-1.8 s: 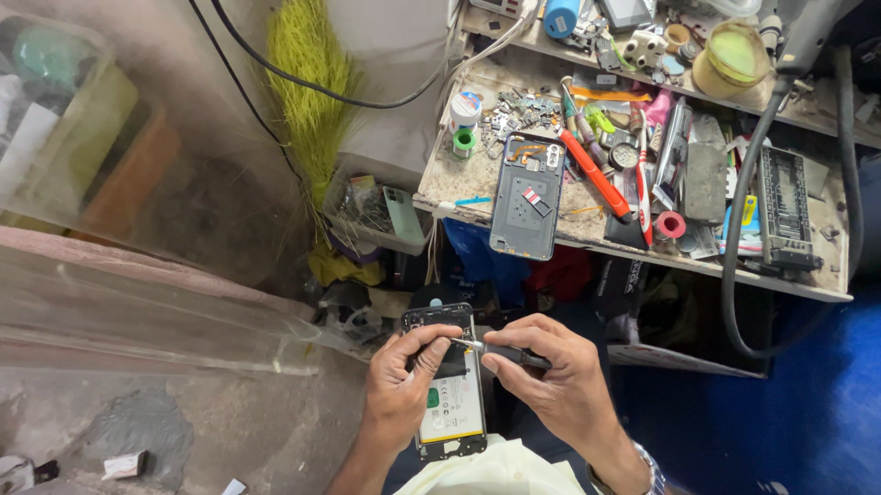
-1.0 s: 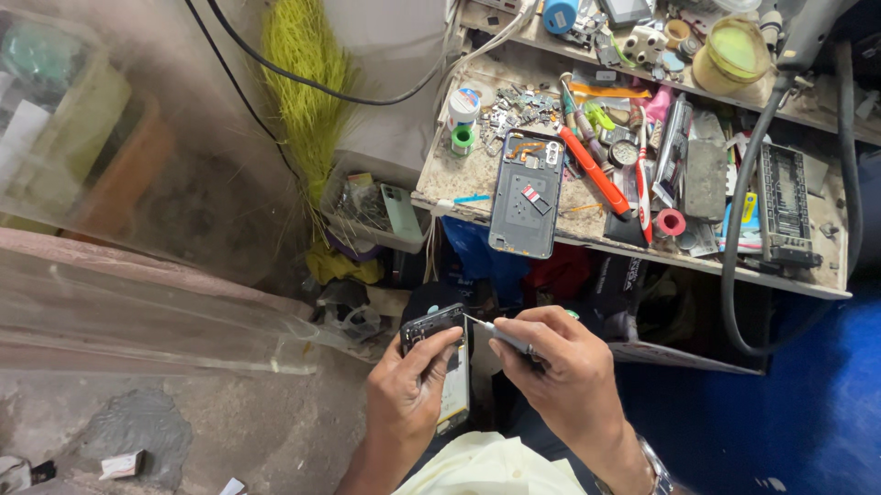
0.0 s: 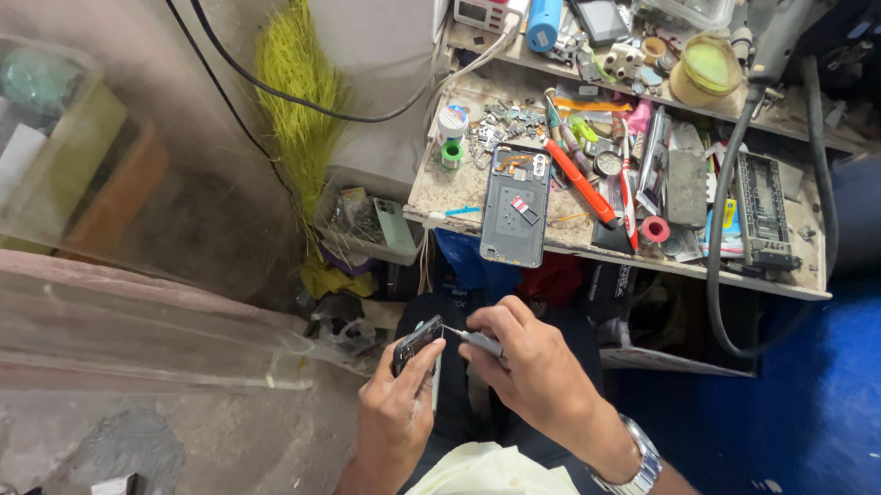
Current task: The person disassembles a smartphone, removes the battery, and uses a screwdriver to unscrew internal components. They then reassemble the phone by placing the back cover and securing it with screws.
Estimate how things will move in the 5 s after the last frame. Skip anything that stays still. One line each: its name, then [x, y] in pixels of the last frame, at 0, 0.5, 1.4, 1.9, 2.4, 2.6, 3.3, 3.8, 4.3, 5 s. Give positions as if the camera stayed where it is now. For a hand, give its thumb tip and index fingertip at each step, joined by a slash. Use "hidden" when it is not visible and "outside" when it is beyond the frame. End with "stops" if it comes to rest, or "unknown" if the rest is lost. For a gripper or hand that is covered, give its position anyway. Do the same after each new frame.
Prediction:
opened smartphone with exposed battery: [420, 360] [421, 359] [422, 359] [422, 360] [423, 358] [422, 383] [417, 380] [437, 380] [435, 376] [438, 383]
small gray precision screwdriver: [482, 341] [479, 336] [486, 342] [483, 337] [487, 333] [524, 270] [541, 222] [477, 347] [483, 345] [489, 350]
left hand: [431, 369]/[438, 337] [431, 371]/[439, 337] [431, 371]/[441, 339] [434, 368]/[442, 337] [433, 364]/[442, 334] [423, 351]/[423, 332] [413, 349]/[416, 331] [440, 347]/[442, 330] [436, 341]/[443, 332] [441, 346]/[450, 338]
right hand: [466, 351]/[473, 321] [467, 338]/[473, 322] [471, 345]/[476, 314] [472, 341]/[477, 309] [472, 334]/[480, 313] [510, 281]/[523, 268] [516, 218]/[528, 204] [470, 361]/[475, 340] [476, 357]/[482, 337] [478, 360]/[480, 339]

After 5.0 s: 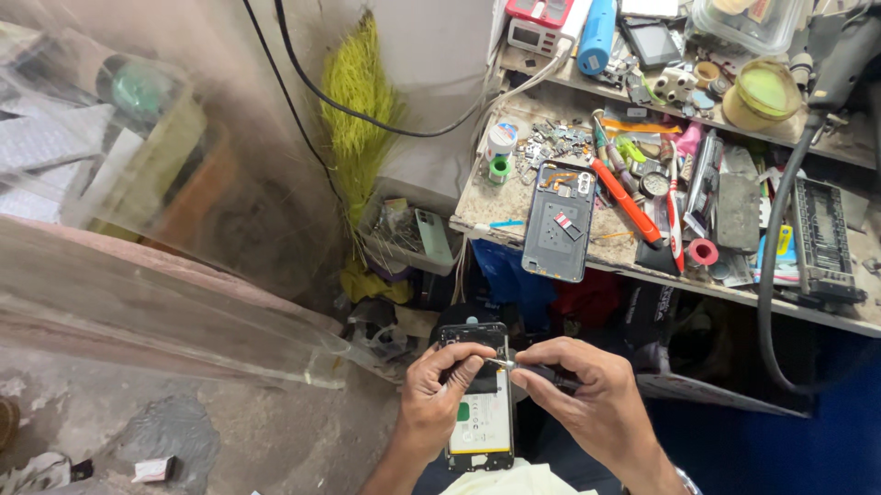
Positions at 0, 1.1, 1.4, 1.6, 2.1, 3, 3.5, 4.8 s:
opened smartphone with exposed battery: [476, 397] [467, 373] [467, 362] [463, 360] [461, 362] [461, 362] [462, 364] [463, 382]
small gray precision screwdriver: [530, 368] [525, 354] [521, 351] [518, 353] [509, 350] [517, 356] [514, 353] [537, 355]
left hand: [481, 360]/[490, 354] [480, 369]/[487, 345] [473, 377]/[485, 342] [467, 375]/[480, 339] [464, 378]/[476, 342] [467, 377]/[480, 344] [469, 378]/[482, 344] [461, 346]/[438, 297]
right hand: [519, 378]/[521, 357] [511, 361]/[519, 342] [509, 361]/[517, 341] [510, 363]/[516, 342] [501, 359]/[506, 340] [505, 365]/[510, 337] [503, 358]/[510, 337] [503, 361]/[511, 361]

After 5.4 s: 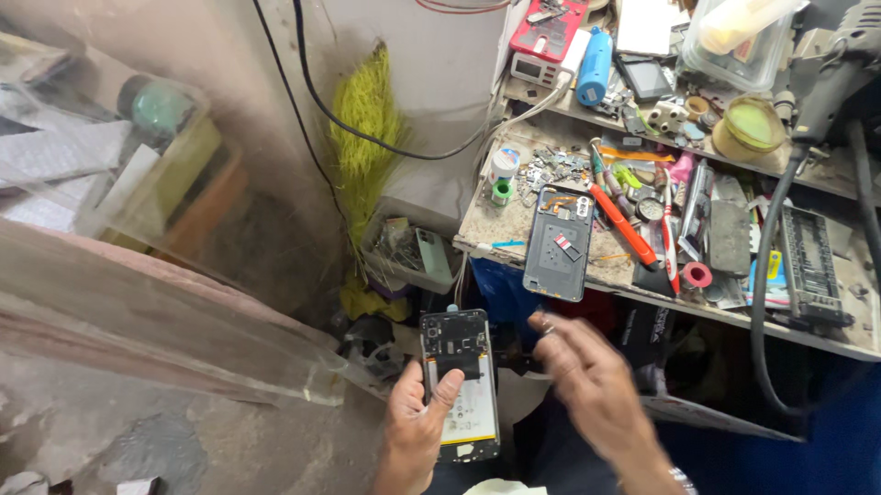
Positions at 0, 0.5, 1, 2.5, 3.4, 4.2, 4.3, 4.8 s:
opened smartphone with exposed battery: [461, 385] [460, 393] [468, 385] [470, 375] [470, 374] [469, 367] stops
small gray precision screwdriver: [555, 338] [603, 275] [525, 374] [501, 391] stops
left hand: [456, 377]/[463, 364] [464, 385]/[463, 350] [473, 381]/[476, 363] [479, 388]/[485, 370] [473, 394]/[483, 372] [466, 400]/[479, 367] stops
right hand: [546, 346]/[535, 327] [582, 272]/[594, 260] [516, 386]/[517, 368] [492, 401]/[496, 380] [487, 400]/[489, 377] stops

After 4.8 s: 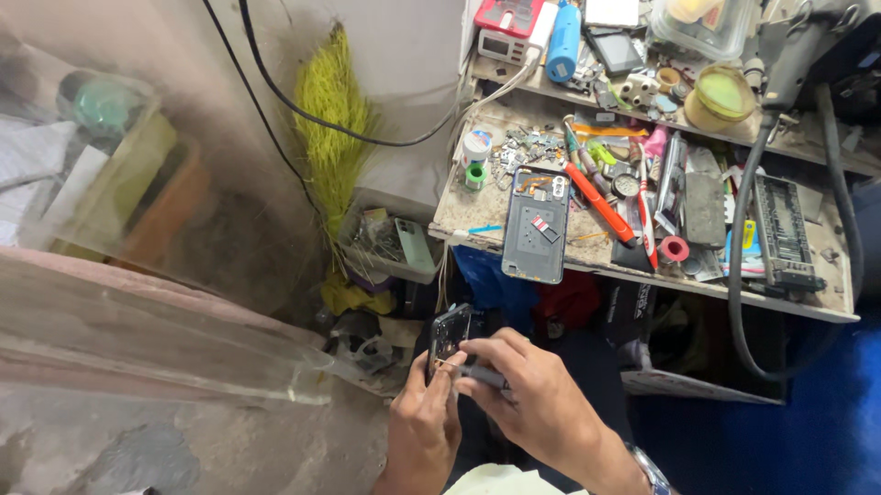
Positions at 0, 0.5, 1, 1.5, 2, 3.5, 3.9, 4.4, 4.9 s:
opened smartphone with exposed battery: [449, 349] [447, 350] [448, 350] [446, 352] [444, 351] [431, 378] [438, 375] [449, 380] [444, 382]
small gray precision screwdriver: [482, 374] [481, 373] [480, 372] [480, 377] [479, 376] [567, 267] [531, 330] [503, 378] [511, 378]
left hand: [448, 384]/[459, 351] [447, 382]/[459, 349] [445, 385]/[459, 349] [446, 383]/[457, 352] [444, 382]/[454, 352] [438, 375]/[442, 356] [442, 374]/[448, 357] [450, 377]/[458, 368] [455, 382]/[455, 365]
right hand: [466, 381]/[466, 362] [462, 379]/[465, 355] [462, 377]/[462, 361] [463, 384]/[469, 358] [462, 382]/[466, 364] [552, 264]/[563, 250] [534, 339]/[538, 321] [499, 383]/[492, 369] [499, 385]/[499, 365]

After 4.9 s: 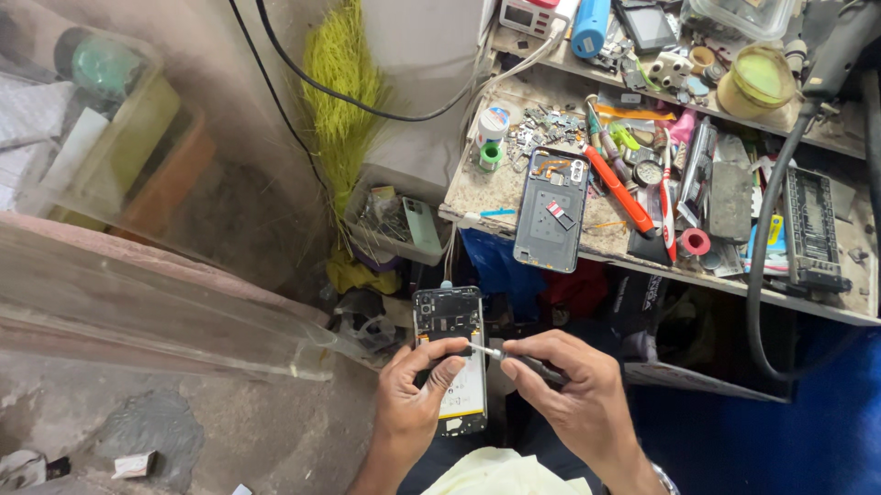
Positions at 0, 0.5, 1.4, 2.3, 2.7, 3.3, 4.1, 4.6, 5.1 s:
opened smartphone with exposed battery: [452, 362] [451, 359] [447, 341] [449, 339] [449, 339] [446, 339] [450, 374] stops
small gray precision screwdriver: [520, 362] [506, 357] [491, 351] [495, 353] [495, 355] [491, 355] [555, 318] [598, 255] [596, 248]
left hand: [462, 363]/[463, 346] [465, 367]/[466, 349] [451, 368]/[459, 341] [453, 371]/[460, 343] [451, 370]/[460, 341] [448, 372]/[455, 341] [459, 372]/[463, 356] [459, 380]/[465, 366] [458, 379]/[462, 364]
right hand: [508, 368]/[508, 348] [491, 364]/[492, 339] [475, 359]/[485, 333] [478, 359]/[486, 340] [478, 357]/[485, 326] [476, 362]/[482, 318] [547, 330]/[556, 311] [584, 256]/[594, 241] [575, 243]/[587, 229]

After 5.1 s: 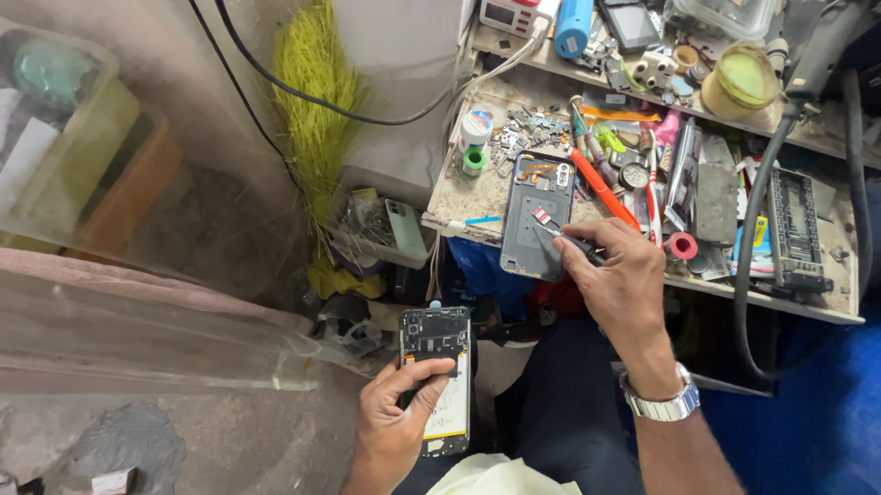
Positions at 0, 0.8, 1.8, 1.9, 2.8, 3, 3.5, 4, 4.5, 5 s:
opened smartphone with exposed battery: [435, 381] [447, 373] [443, 374] [443, 373] [439, 356] stops
small gray precision screwdriver: [578, 245] [505, 372] [500, 352] [495, 349] [490, 346] stops
right hand: [557, 241]/[569, 226] [497, 383]/[496, 366] [487, 355]/[492, 332] [483, 355]/[488, 332] [475, 353]/[485, 322] [471, 359]/[481, 323] [471, 355]/[479, 324] [473, 359]/[483, 300] [474, 356]/[482, 303] [471, 357]/[487, 338]

